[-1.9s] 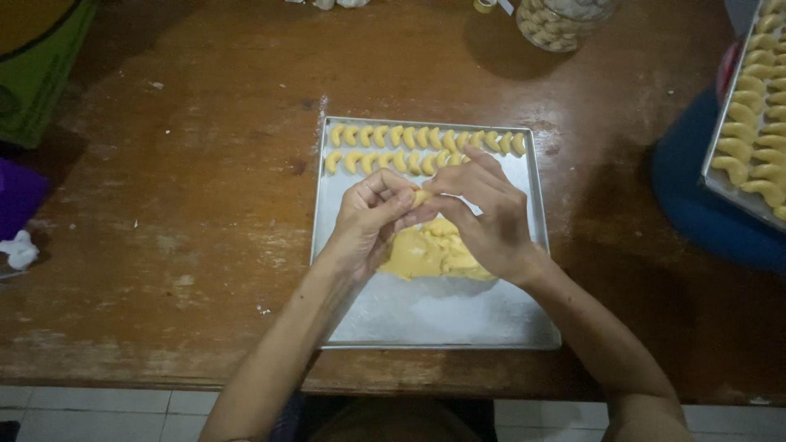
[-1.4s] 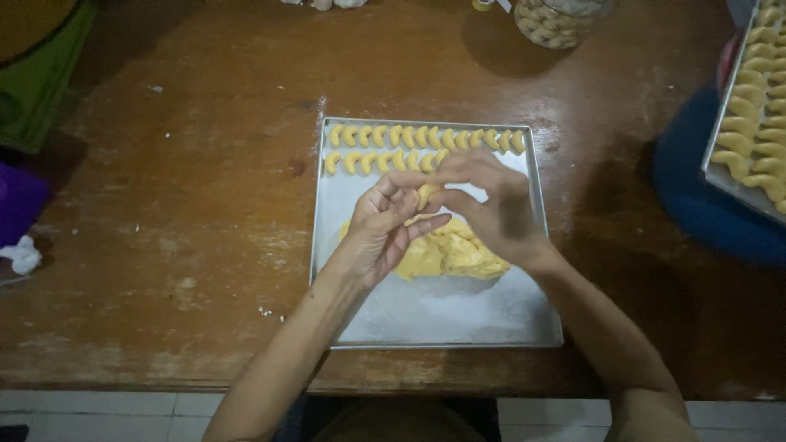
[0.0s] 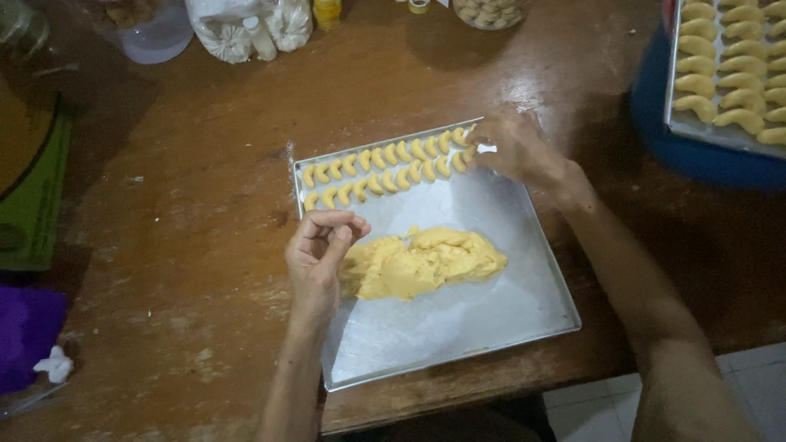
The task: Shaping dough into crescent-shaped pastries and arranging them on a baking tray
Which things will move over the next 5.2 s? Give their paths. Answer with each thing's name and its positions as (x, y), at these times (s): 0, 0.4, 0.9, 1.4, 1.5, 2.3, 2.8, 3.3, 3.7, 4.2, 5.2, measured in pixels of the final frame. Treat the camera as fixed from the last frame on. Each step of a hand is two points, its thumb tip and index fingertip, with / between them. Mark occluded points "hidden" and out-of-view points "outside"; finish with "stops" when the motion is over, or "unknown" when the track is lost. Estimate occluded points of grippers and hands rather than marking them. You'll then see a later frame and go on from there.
small yellow dough piece: hidden hidden hidden (409, 247) (409, 248) (419, 246) (423, 247) (448, 206) (423, 239) (436, 218) (416, 243)
left hand: (347, 224)/(350, 215) (360, 226)/(362, 217) (381, 240)/(387, 228) (418, 268)/(403, 242) (419, 266)/(405, 245) (416, 261)/(399, 203) (414, 261)/(396, 208) (412, 261)/(414, 235) (409, 257)/(411, 240) (400, 247)/(401, 222) (414, 236)/(417, 223)
right hand: (475, 159)/(472, 150) (460, 173)/(456, 157) (402, 291)/(401, 255) (419, 258)/(413, 240) (421, 261)/(415, 240) (425, 252)/(416, 244) (429, 253)/(414, 234) (448, 212)/(435, 190) (428, 247)/(418, 234) (431, 224)/(420, 205) (419, 249)/(410, 230)

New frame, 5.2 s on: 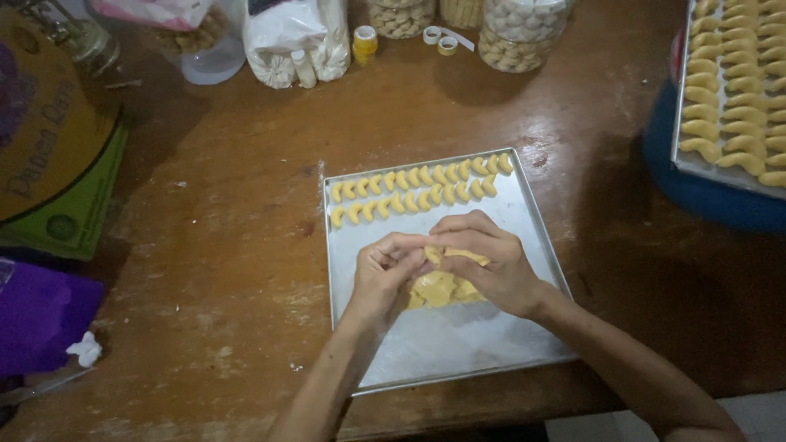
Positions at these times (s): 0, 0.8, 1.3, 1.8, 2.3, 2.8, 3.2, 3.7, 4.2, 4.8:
small yellow dough piece: (432, 254) (433, 259) (405, 273) (375, 289) (386, 281) (369, 288) (367, 288) (388, 278) (407, 278) (432, 251)
left hand: (430, 248)/(434, 238) (432, 258)/(441, 254) (359, 225)/(412, 197) (319, 224)/(384, 190) (344, 232)/(410, 202) (313, 229)/(382, 191) (316, 229)/(383, 194) (350, 231)/(414, 205) (379, 237)/(422, 210) (426, 254)/(432, 255)
right hand: (436, 259)/(429, 240) (432, 273)/(432, 232) (400, 313)/(397, 267) (399, 358)/(376, 300) (400, 332)/(382, 271) (404, 361)/(371, 296) (403, 369)/(368, 296) (398, 327)/(388, 266) (412, 282)/(415, 270) (438, 246)/(435, 237)

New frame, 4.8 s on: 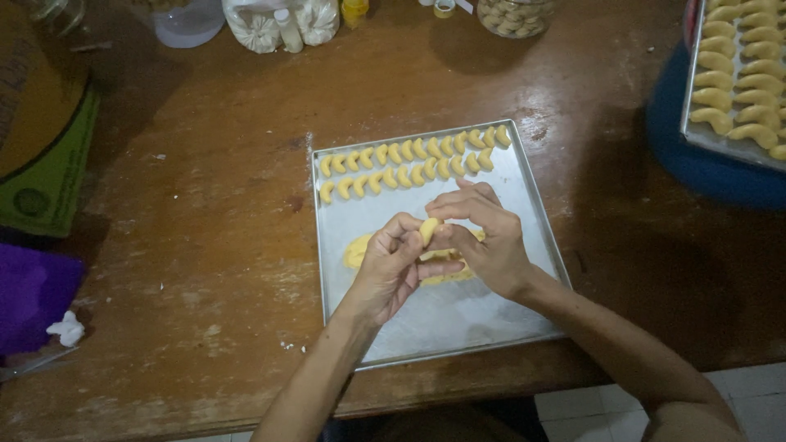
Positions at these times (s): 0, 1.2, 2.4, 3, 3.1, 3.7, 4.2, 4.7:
small yellow dough piece: (429, 230) hidden hidden (502, 159) stops
small yellow dough piece: hidden hidden hidden hidden hidden (417, 244) (440, 217) (422, 233)
left hand: (423, 233)/(429, 234) (383, 235)/(390, 228) (376, 232)/(381, 225) (398, 251)/(396, 227) (403, 252)/(397, 226) (416, 259)/(404, 253) (413, 263)/(402, 257) (428, 252)/(411, 228)
right hand: (435, 225)/(432, 215) (511, 150)/(502, 143) (511, 160)/(514, 157) (412, 259)/(425, 243) (413, 263)/(425, 245) (417, 248)/(417, 242) (435, 225)/(430, 220) (429, 242)/(419, 226)

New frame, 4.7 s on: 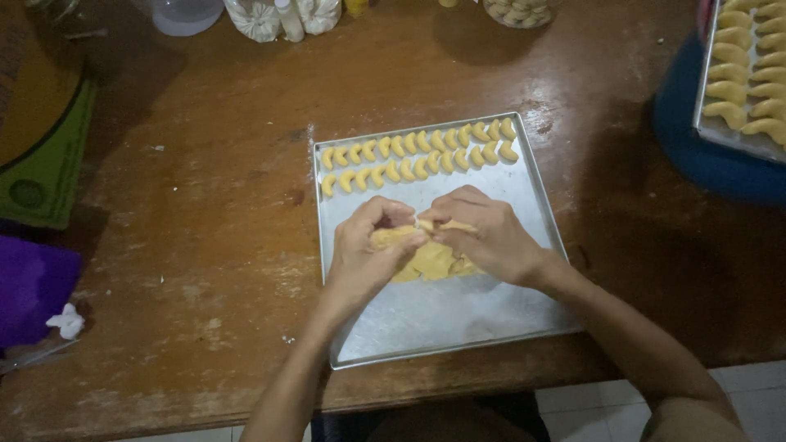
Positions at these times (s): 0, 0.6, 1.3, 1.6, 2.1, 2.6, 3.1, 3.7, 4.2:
small yellow dough piece: (424, 227) (419, 230) (422, 229) (421, 231) (412, 237) (390, 219) (399, 230) (425, 240) hidden
left hand: (431, 247)/(413, 222) (428, 235)/(420, 215) (426, 236)/(426, 214) (430, 243)/(431, 215) (425, 238)/(426, 220) (390, 218)/(397, 199) (407, 226)/(407, 212) (424, 238)/(431, 240) (331, 175)/(393, 147)
right hand: (430, 236)/(421, 220) (423, 240)/(424, 224) (426, 237)/(427, 222) (422, 238)/(426, 233) (422, 239)/(425, 237) (426, 235)/(430, 234) (431, 235)/(430, 214) (419, 254)/(421, 232) (387, 317)/(362, 260)

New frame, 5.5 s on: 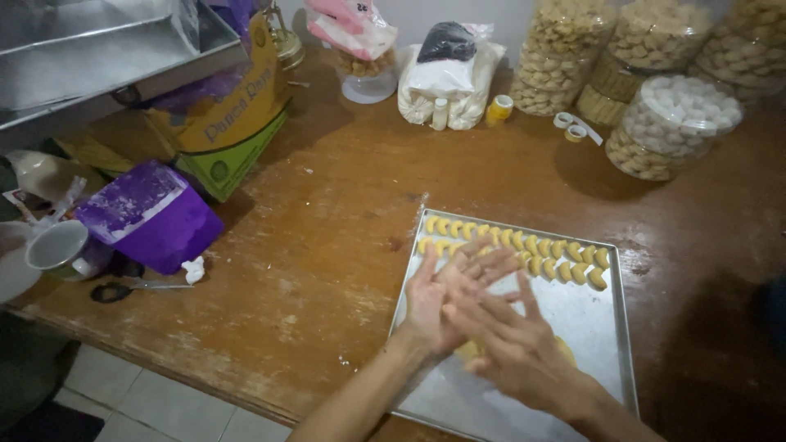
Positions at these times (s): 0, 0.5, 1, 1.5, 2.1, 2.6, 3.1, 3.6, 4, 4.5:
small yellow dough piece: hidden (435, 308) (446, 299) (461, 306) (502, 287) (505, 250) (420, 267) stops
left hand: (427, 240)/(491, 239) (413, 239)/(470, 231) (432, 243)/(492, 241) (438, 250)/(494, 243) (496, 285)/(498, 290) (515, 310)/(532, 319) (529, 351)/(540, 354) (529, 353)/(541, 350) (489, 288)/(497, 278) (491, 288)/(499, 281)
right hand: (459, 366)/(447, 311) (453, 379)/(434, 311) (456, 367)/(449, 292) (463, 325)/(472, 281) (501, 288)/(501, 277) (510, 249)/(512, 236) (420, 266)/(420, 257) (419, 268)/(420, 259) (497, 317)/(502, 312) (490, 341)/(499, 332)

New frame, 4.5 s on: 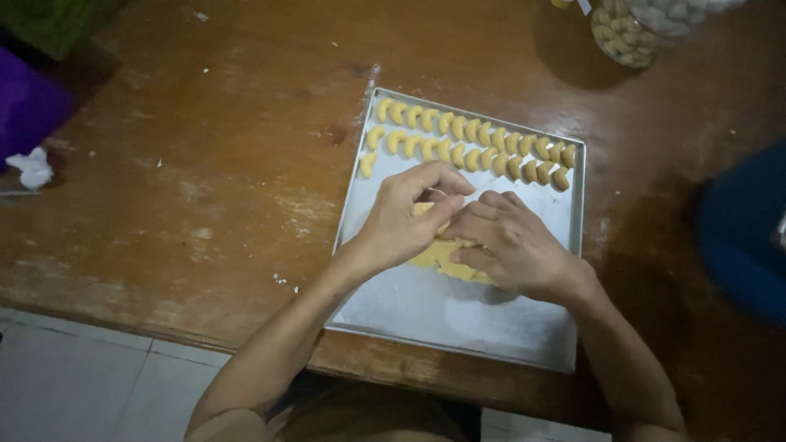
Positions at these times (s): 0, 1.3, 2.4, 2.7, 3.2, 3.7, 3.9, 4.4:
small yellow dough piece: hidden (485, 218) (474, 208) (472, 210) (474, 215) (478, 211) (481, 214) (485, 210)
left hand: (462, 198)/(472, 190) (449, 237)/(455, 232) (475, 198)/(485, 186) (469, 203)/(482, 193) (470, 209)/(482, 209) (482, 214)/(486, 200) (483, 214)/(493, 194) (480, 213)/(488, 211)
right hand: (451, 255)/(462, 244) (483, 225)/(481, 213) (472, 218)/(477, 195) (466, 222)/(474, 187) (463, 225)/(474, 193) (473, 227)/(479, 192) (477, 214)/(482, 198) (482, 211)/(485, 205)

